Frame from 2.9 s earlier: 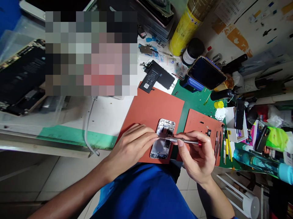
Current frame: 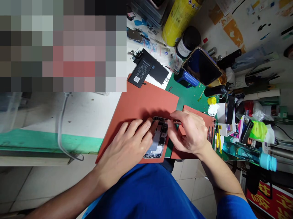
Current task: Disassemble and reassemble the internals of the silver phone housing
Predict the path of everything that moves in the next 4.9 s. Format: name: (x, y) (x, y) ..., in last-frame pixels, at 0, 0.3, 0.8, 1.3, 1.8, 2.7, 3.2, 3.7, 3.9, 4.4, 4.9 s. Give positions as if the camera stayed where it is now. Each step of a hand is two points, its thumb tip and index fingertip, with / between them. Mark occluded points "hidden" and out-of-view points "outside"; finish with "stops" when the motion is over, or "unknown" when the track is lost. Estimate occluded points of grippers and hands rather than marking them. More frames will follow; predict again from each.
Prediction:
silver screwdriver with red cap: (174, 122) (174, 122) (175, 123) (200, 106) (189, 114) (174, 132) (175, 133) (180, 130) (175, 128) (174, 125) (174, 124)
left hand: (145, 137)/(149, 132) (145, 136)/(150, 130) (145, 136)/(151, 129) (149, 136)/(157, 122) (145, 133)/(151, 128) (144, 132)/(146, 137) (146, 135)/(148, 138) (149, 142)/(155, 137) (147, 142)/(156, 135) (149, 143)/(154, 133) (150, 142)/(155, 132)
right hand: (170, 120)/(168, 120) (170, 122)/(168, 122) (171, 123)/(168, 123) (199, 105)/(205, 102) (192, 112)/(196, 110) (177, 134)/(183, 128) (175, 136)/(182, 129) (179, 134)/(186, 127) (174, 131)/(175, 124) (172, 128)/(172, 120) (173, 127)/(174, 119)

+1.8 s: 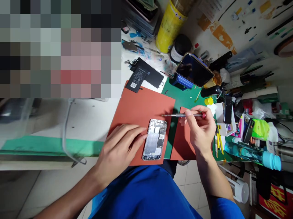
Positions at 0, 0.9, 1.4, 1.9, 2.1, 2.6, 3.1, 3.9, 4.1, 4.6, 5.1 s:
silver screwdriver with red cap: (184, 115) (170, 133) (170, 134) (175, 130) (169, 129) (168, 126) (168, 125) (167, 125) (167, 125) (162, 129) (161, 125)
left hand: (143, 135)/(147, 130) (141, 135)/(143, 139) (144, 137)/(146, 140) (147, 143)/(152, 138) (145, 144)/(154, 137) (148, 145)/(153, 135) (149, 144)/(153, 134) (147, 145)/(152, 139) (147, 145)/(151, 139) (146, 147)/(150, 143) (146, 146)/(147, 144)
right hand: (186, 113)/(191, 111) (172, 134)/(178, 129) (171, 137)/(177, 130) (175, 134)/(179, 127) (169, 132)/(168, 124) (168, 129)/(165, 121) (169, 128)/(167, 120) (167, 129)/(163, 120) (166, 129)/(163, 121) (160, 127)/(155, 127) (160, 125)/(152, 122)

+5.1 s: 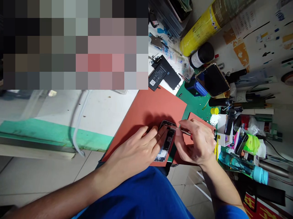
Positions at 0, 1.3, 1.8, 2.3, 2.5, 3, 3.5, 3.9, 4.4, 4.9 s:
silver screwdriver with red cap: (182, 130) (179, 128) (190, 128) (188, 130) (186, 129) (181, 129) (181, 130) (180, 129) (211, 144) (185, 141)
left hand: (153, 146)/(154, 144) (154, 145)/(165, 134) (157, 144)/(163, 134) (160, 143)/(164, 133) (160, 143)/(164, 133) (157, 145)/(160, 136) (157, 145)/(163, 135) (158, 144)/(165, 134) (157, 140)/(168, 131) (151, 146)/(150, 136)
right hand: (179, 129)/(176, 126) (175, 126)/(174, 130) (191, 123)/(193, 124) (187, 126)/(190, 128) (187, 127)/(189, 128) (182, 131)/(181, 135) (182, 129)/(181, 137) (182, 128)/(181, 137) (207, 146)/(214, 149) (187, 147)/(186, 143)

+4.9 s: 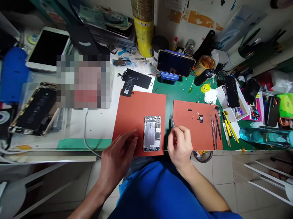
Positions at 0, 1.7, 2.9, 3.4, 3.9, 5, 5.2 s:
silver phone housing: (152, 134) hidden hidden (147, 122) (150, 122) stops
silver screwdriver with red cap: (173, 128) (169, 120) stops
small black phone component: (216, 108) (216, 108) (216, 108) (217, 109) (225, 115) (156, 130) (155, 131)
right hand: (174, 132)/(171, 129) (206, 119)/(204, 116) (236, 132)/(230, 131) (220, 112)/(217, 114) (223, 117)/(221, 119) (159, 131)/(156, 131) (158, 130)/(155, 131)

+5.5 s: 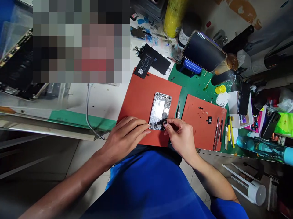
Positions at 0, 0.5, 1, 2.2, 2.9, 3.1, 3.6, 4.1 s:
left hand: (147, 131)/(152, 127) (145, 132)/(154, 129) (145, 131)/(154, 129) (145, 130)/(153, 127) (147, 132)/(158, 127) (146, 132)/(158, 128) (148, 130)/(155, 130) (148, 129)/(155, 128)
right hand: (165, 123)/(162, 124) (164, 124)/(161, 124) (164, 125)/(161, 125) (165, 126)/(161, 125) (165, 127)/(161, 126) (166, 127)/(163, 122) (162, 129)/(155, 128) (162, 129)/(155, 126)

